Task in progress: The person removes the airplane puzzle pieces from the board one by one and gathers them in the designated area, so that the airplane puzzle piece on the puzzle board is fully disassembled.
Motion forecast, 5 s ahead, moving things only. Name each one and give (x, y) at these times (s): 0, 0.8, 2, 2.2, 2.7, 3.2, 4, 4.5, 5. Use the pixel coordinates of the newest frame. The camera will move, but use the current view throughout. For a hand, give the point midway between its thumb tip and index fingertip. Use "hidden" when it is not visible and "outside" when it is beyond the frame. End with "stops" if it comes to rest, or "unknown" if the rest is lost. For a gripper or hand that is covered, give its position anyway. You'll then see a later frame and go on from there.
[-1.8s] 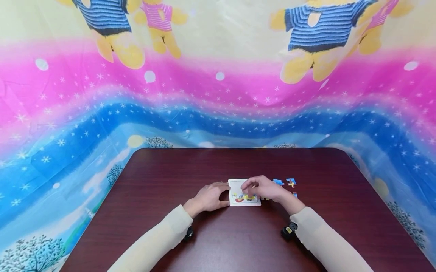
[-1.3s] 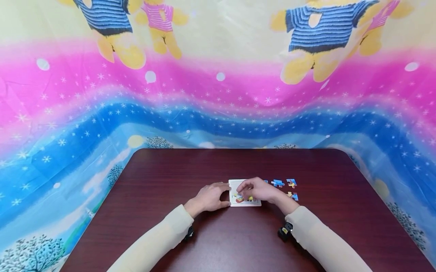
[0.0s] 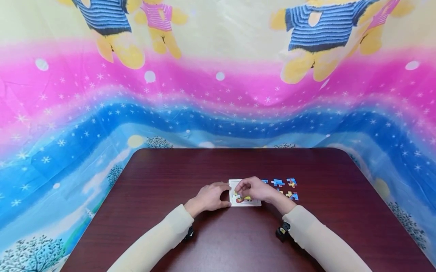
white and red corner puzzle piece: (237, 199) (238, 198) (263, 203) (265, 204) (268, 207) stops
right hand: (240, 194) (240, 195) (266, 198) (269, 199) (271, 203) (271, 201) (258, 195) (251, 196) (248, 197)

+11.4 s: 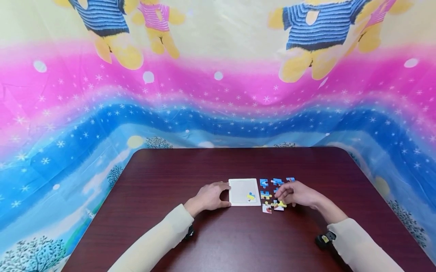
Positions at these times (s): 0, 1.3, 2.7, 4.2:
right hand: (282, 200) (276, 196) (253, 193) (254, 193)

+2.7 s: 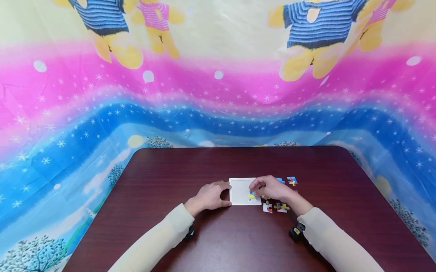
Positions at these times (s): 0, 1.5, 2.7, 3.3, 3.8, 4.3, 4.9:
yellow, blue and white corner puzzle piece: (253, 197) (253, 196) (276, 199) (291, 201) (296, 206) stops
right hand: (254, 192) (254, 193) (279, 193) (293, 195) (298, 199) stops

